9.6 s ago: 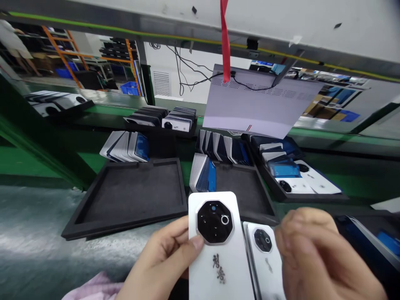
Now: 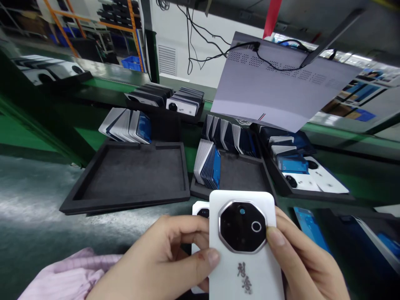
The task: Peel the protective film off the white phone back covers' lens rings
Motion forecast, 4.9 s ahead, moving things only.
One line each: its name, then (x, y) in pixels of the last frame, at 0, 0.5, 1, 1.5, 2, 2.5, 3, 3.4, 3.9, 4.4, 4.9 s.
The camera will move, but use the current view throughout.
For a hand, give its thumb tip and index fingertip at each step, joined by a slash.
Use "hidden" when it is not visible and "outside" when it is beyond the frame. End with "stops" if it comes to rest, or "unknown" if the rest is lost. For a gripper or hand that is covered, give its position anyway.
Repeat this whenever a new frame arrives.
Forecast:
white phone back cover: (245, 271) (217, 236) (220, 236) (222, 236) (215, 254) (216, 262) (214, 260) (215, 256) (215, 253) (221, 254) (220, 256)
clear protective film: hidden hidden (248, 202) (258, 209) (235, 226) (232, 225) (236, 222) (247, 209) (252, 207) (233, 218) (231, 214)
left hand: (231, 254)/(239, 253) (207, 206)/(219, 210) (213, 209)/(225, 206) (208, 204)/(220, 205) (221, 232)/(229, 228) (219, 239)/(233, 230) (222, 235)/(234, 230) (224, 227)/(232, 225) (224, 220)/(229, 221) (230, 209)/(229, 204) (222, 230)/(235, 219)

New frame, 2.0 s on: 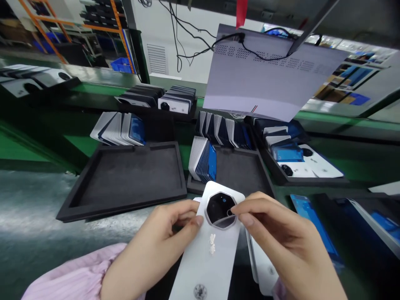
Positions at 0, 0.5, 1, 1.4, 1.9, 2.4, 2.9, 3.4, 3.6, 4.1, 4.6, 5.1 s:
white phone back cover: (210, 246) (212, 253) (209, 252) (209, 247) (209, 245) (213, 245) (214, 247) (216, 243) (246, 237) (270, 250) (271, 247) (271, 247)
white phone back cover: (188, 240) (188, 240) (188, 240) (188, 240) (188, 240) (188, 240) (188, 240) (188, 240) (188, 240) (188, 240) (226, 245) (205, 245)
clear protective film: (225, 217) (223, 217) (226, 213) (237, 199) (240, 197) (223, 210) (222, 207) hidden hidden hidden hidden hidden
clear protective film: hidden hidden hidden hidden hidden hidden hidden hidden hidden (210, 219) (210, 212) (198, 226)
left hand: (213, 224)/(222, 220) (212, 231)/(226, 221) (214, 227)/(227, 222) (215, 219)/(224, 216) (215, 212)/(221, 213) (219, 201)/(221, 197) (213, 222)/(225, 211) (212, 216)/(222, 207) (206, 220)/(213, 213) (199, 232)/(195, 249) (196, 229)/(193, 246) (198, 236)/(197, 254)
right hand: (239, 210)/(233, 215) (235, 207)/(226, 207) (239, 203)/(232, 210) (242, 202)/(236, 193) (245, 202)/(248, 193) (233, 205)/(236, 210) (234, 205)/(236, 208) (229, 206)/(224, 202) (256, 206)/(250, 196) (270, 223)/(276, 224) (214, 226)/(223, 237) (214, 234)/(215, 229)

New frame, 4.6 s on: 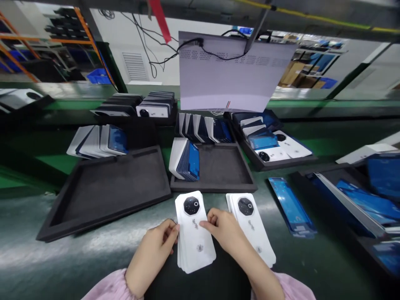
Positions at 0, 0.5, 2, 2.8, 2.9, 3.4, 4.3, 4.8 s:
white phone back cover: (196, 228) (185, 246) (190, 258) (187, 259) (186, 259) (187, 262) stops
clear protective film: (191, 205) (175, 218) (183, 224) (177, 220) (176, 219) (178, 224) (172, 220) (178, 225)
left hand: (180, 223)/(179, 239) (179, 228)/(181, 245) (184, 247)/(189, 265) (177, 233)/(187, 254) (179, 233)/(185, 259) (168, 243)/(175, 238) (177, 229)/(186, 240) (182, 245)/(184, 243)
right hand: (200, 218)/(208, 226) (195, 224)/(196, 219) (197, 226)/(194, 223) (192, 227)/(192, 219) (191, 228)/(191, 218) (192, 229)/(191, 219) (194, 230)/(193, 225) (185, 242)/(188, 232)

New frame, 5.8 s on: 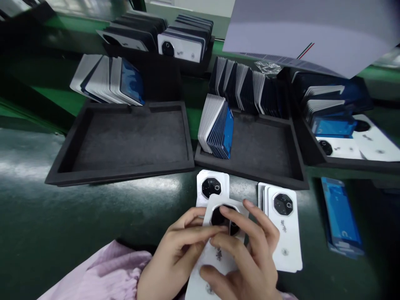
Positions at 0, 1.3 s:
white phone back cover: (216, 257) (219, 246)
clear protective film: (235, 220) (263, 182)
left hand: (208, 235)/(234, 231) (214, 237)/(222, 216)
right hand: (211, 249)/(215, 241) (239, 221)/(260, 190)

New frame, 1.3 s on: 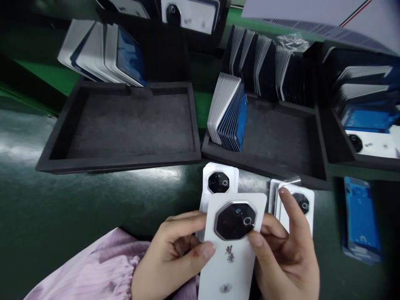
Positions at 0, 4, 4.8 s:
white phone back cover: (230, 255) (214, 255) (214, 251)
clear protective film: (288, 182) (275, 200) hidden
left hand: (225, 246)/(236, 222) (210, 229)/(220, 240) (206, 219)/(199, 248)
right hand: (253, 225)/(282, 191) (240, 236)/(278, 205) (239, 230)/(254, 204)

